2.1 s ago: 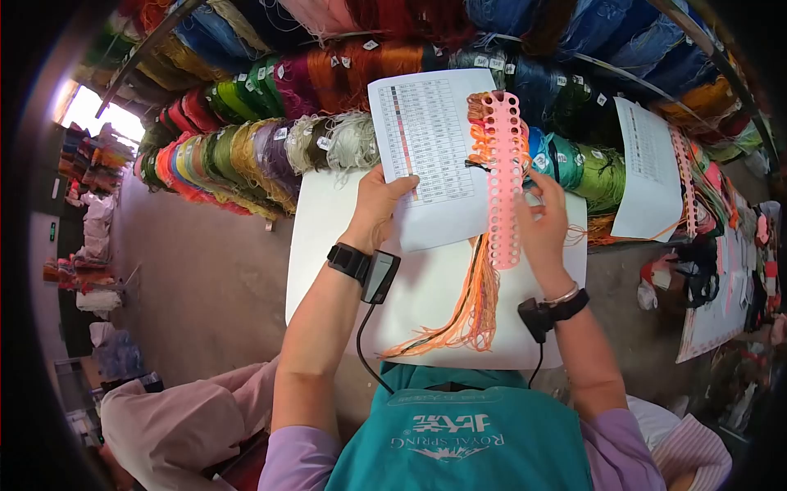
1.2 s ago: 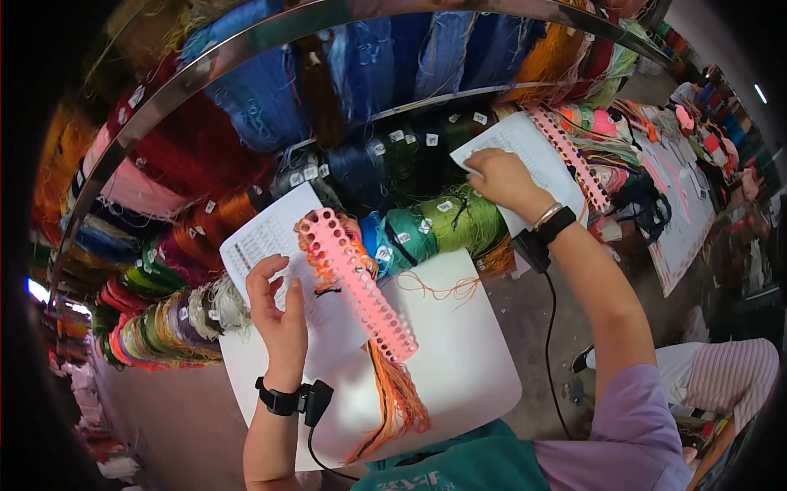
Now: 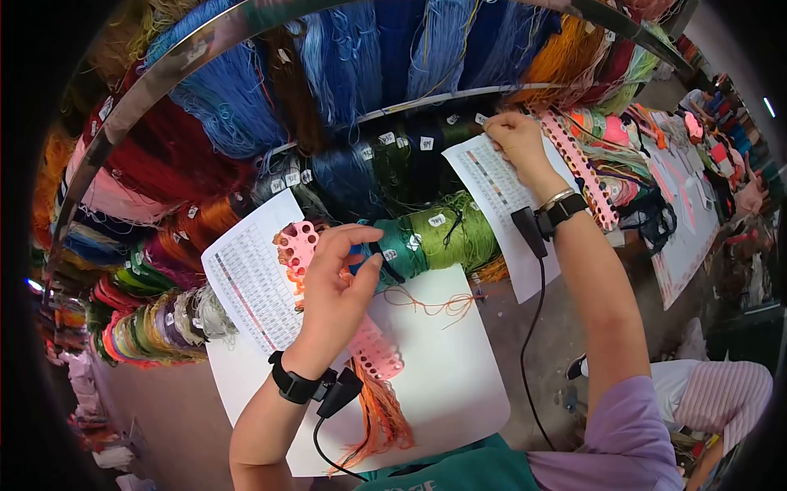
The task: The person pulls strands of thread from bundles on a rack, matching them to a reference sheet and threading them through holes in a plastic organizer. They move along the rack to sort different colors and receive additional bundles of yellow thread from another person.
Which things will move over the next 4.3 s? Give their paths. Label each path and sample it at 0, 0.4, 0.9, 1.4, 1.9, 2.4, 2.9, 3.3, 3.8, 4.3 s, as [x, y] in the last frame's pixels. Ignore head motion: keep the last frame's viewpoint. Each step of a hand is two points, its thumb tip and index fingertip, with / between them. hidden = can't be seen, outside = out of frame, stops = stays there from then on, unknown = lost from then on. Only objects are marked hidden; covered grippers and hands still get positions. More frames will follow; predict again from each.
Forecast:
dark brown thread strand: hidden hidden [321, 291] outside [376, 412] [347, 403] [555, 428] [678, 382] [467, 398] [329, 328]
left hand: [376, 262]/[377, 237] [366, 278]/[369, 254] [328, 292]/[318, 236] outside [324, 423]/[322, 405] [330, 411]/[331, 401] [553, 476]/[583, 443] [666, 436]/[681, 409] [469, 395]/[468, 380] [316, 348]/[317, 332]
right hand: [486, 126]/[485, 125] [479, 126]/[481, 127] [329, 291]/[322, 281] outside [475, 389]/[460, 335] [347, 401]/[339, 391] [579, 401]/[548, 404] [694, 355]/[683, 344] [446, 416]/[445, 346] [344, 326]/[346, 322]

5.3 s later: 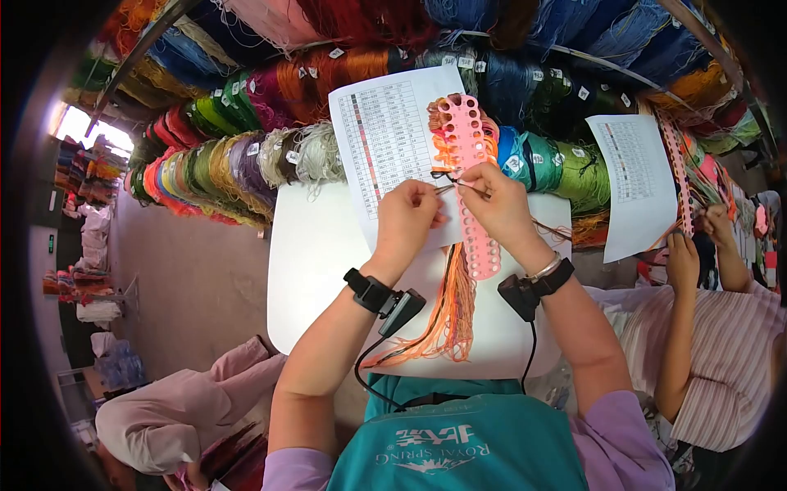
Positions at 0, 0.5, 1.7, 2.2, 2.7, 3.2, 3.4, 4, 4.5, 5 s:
printed color reference sheet: [396, 145] [396, 145] [396, 145] [396, 145] [396, 145] [400, 168] [401, 170] [405, 181] [369, 274] [366, 356]
pink thread organizer with threads: [473, 182] [469, 182] [467, 184] [462, 187] [462, 189] [465, 190] [470, 183] [534, 176] [539, 182] [432, 320]
dark brown thread strand: [453, 184] [457, 192] [457, 174] [344, 208] [355, 193] [358, 191] [362, 193] [394, 192] [386, 231] [363, 336]
left hand: [435, 192]/[436, 196] [447, 190]/[460, 202] [460, 186]/[456, 190] [233, 234]/[234, 250] [345, 196]/[333, 186] [375, 201]/[377, 195] [377, 203]/[380, 195] [380, 225]/[388, 213] [351, 321]/[358, 305] [352, 387]/[355, 370]
right hand: [462, 191]/[469, 183] [454, 177]/[464, 178] [456, 176]/[464, 163] [456, 183]/[464, 164] [455, 194]/[464, 164] [464, 211]/[486, 171] [465, 216]/[490, 174] [532, 158]/[533, 139] [559, 130]/[546, 103] [412, 325]/[422, 273]

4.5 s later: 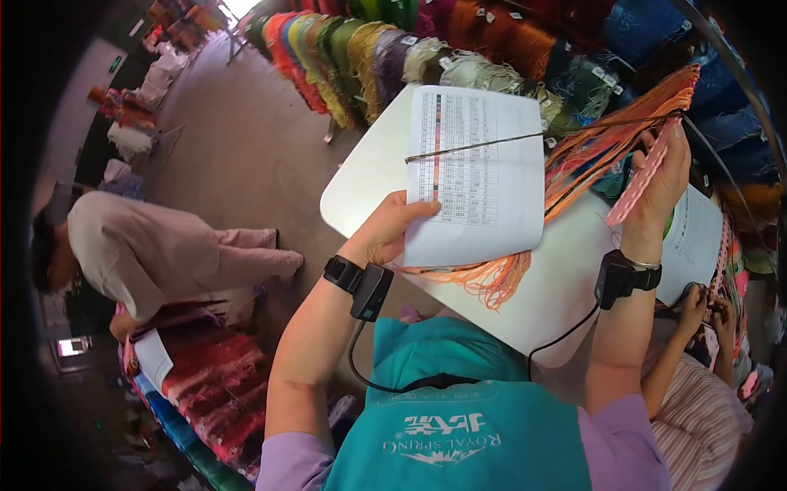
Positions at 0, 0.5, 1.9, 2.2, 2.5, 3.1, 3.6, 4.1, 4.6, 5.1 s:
printed color reference sheet: [475, 176] [407, 271] outside outside outside outside stops
pink thread organizer with threads: [652, 160] [553, 206] outside outside outside outside stops
dark brown thread strand: [529, 136] [445, 221] outside outside outside [282, 483] [282, 482] [282, 483] [280, 481] [278, 478]
left hand: [438, 204]/[447, 199] [387, 279]/[396, 266] outside outside outside outside outside outside outside outside
right hand: [679, 126]/[670, 117] [545, 193]/[562, 166] outside outside outside outside stops

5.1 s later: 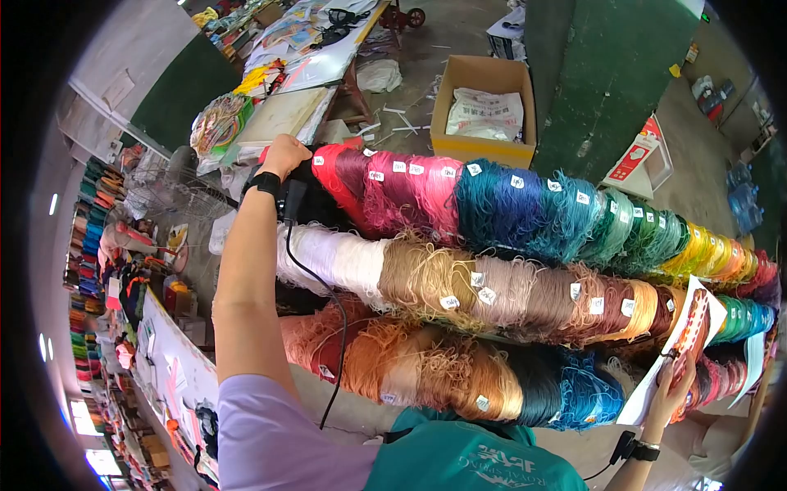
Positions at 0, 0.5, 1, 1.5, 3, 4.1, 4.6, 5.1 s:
pink thread organizer with threads: [691, 335] [692, 336] [691, 335] [691, 335] [689, 338] [678, 391] stops
dark brown thread strand: [668, 356] [668, 356] [668, 355] [667, 356] [667, 354] [667, 376] stops
red thread strand: hidden hidden hidden [307, 157] [279, 75] hidden hidden hidden
left hand: [308, 153]/[302, 157] [312, 154]/[303, 155] [315, 156]/[303, 154] [311, 153]/[305, 154] [286, 98]/[287, 92] unknown

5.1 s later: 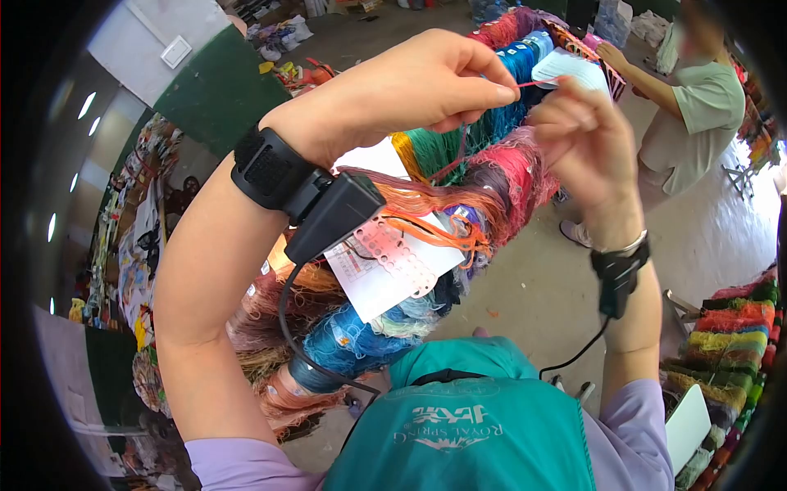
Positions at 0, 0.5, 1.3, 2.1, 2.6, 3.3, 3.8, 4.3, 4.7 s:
pink thread organizer with threads: [384, 243] [384, 243] [384, 243] [361, 233] [361, 236] [362, 232] [361, 234] [351, 241] [357, 234]
red thread strand: [531, 83] [653, 111] [393, 243] [370, 236] [362, 243] [362, 235] [350, 244] [325, 257] [274, 298]
left hand: [511, 96]/[510, 106] [547, 178]/[550, 193] [369, 260]/[381, 257] [351, 240]/[359, 236] [338, 249]/[345, 247] [355, 243]/[362, 245] [313, 243]/[317, 248] [284, 263]/[288, 271] [200, 333]/[205, 333]

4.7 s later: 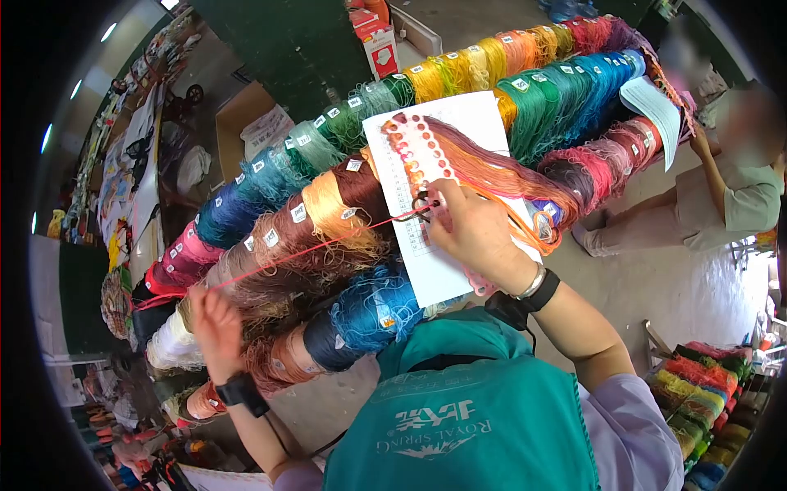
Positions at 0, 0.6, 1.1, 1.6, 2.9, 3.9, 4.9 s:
printed color reference sheet: [451, 196] [451, 196] [440, 193] [448, 192] [460, 189] [473, 204] [473, 204]
pink thread organizer with threads: [443, 203] [453, 197] [456, 202] [541, 71] [546, 62] [495, 194] [495, 194]
dark brown thread strand: [422, 211] [422, 211] [422, 211] [469, 193] hidden hidden hidden
red thread strand: [301, 253] [409, 217] [409, 217] [463, 140] [479, 182] [474, 185] hidden
left hand: [194, 289]/[201, 292] [342, 258]/[346, 244] [420, 237]/[418, 223] [424, 233]/[414, 207] [433, 226]/[426, 205] [444, 185]/[443, 182] [656, 167]/[671, 164]
right hand: [438, 222]/[440, 192] [480, 233]/[483, 215] [487, 256]/[500, 193] [546, 121]/[551, 76] [545, 57]/[534, 14] [638, 194]/[636, 189] [659, 169]/[660, 160]

